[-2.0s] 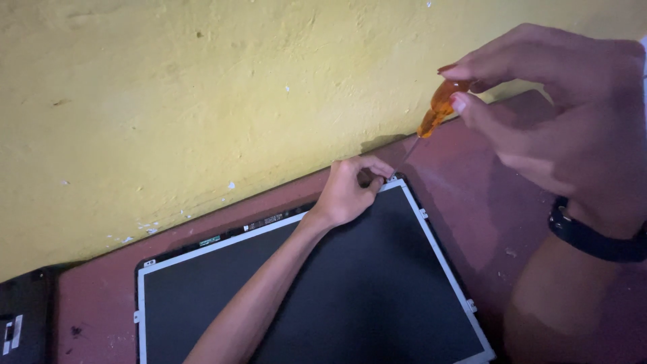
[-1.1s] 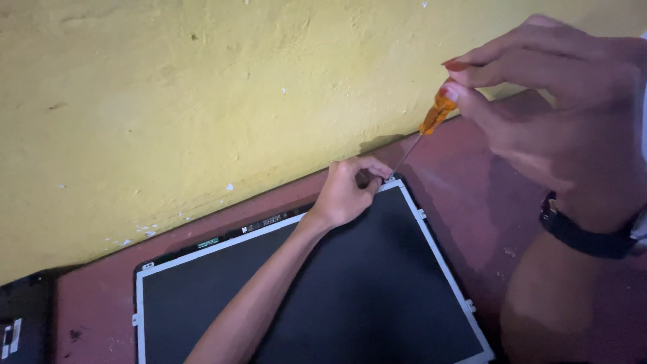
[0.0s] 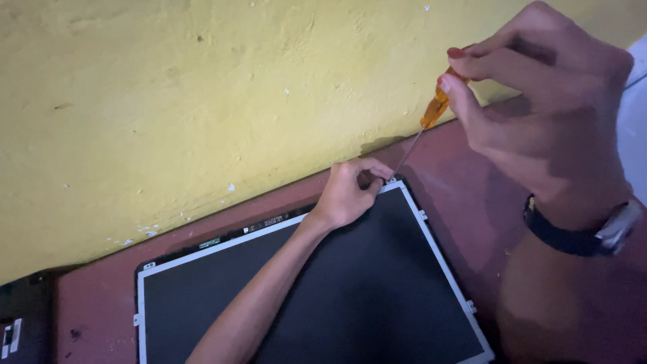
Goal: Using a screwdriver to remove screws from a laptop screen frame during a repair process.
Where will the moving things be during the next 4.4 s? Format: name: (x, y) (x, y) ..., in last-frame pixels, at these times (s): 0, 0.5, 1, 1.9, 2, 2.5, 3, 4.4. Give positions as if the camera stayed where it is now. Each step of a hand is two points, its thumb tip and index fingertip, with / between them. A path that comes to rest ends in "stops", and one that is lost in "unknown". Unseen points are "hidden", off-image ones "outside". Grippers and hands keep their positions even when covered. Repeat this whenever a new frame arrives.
right hand: (446, 61)/(457, 76) (445, 65)/(452, 76) (433, 72)/(444, 86) (445, 70)/(450, 80) (445, 73)/(446, 81) (444, 71)/(446, 78) (438, 77)/(443, 80) (432, 84)/(445, 81)

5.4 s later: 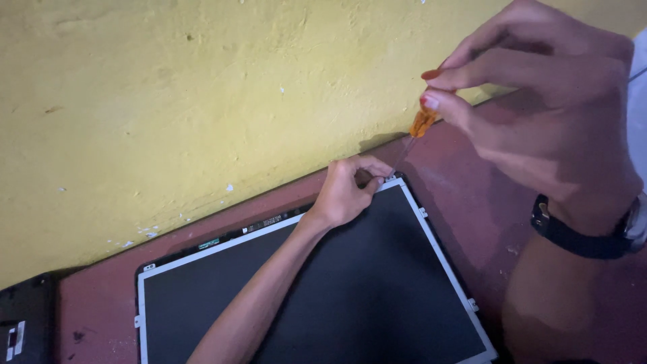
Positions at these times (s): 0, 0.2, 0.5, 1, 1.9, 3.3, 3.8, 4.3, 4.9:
left hand: (382, 180)/(392, 174) (381, 179)/(392, 174) (381, 179)/(392, 174) (381, 180)/(393, 173) (381, 180)/(394, 172) (378, 179)/(391, 173) (377, 181)/(393, 169) (379, 181)/(392, 172) (381, 178)/(383, 164)
right hand: (415, 83)/(437, 85) (428, 79)/(443, 76) (426, 77)/(438, 73) (433, 72)/(442, 72) (444, 62)/(450, 69) (420, 77)/(439, 87) (437, 72)/(444, 67) (435, 77)/(444, 73) (444, 78)/(446, 72)

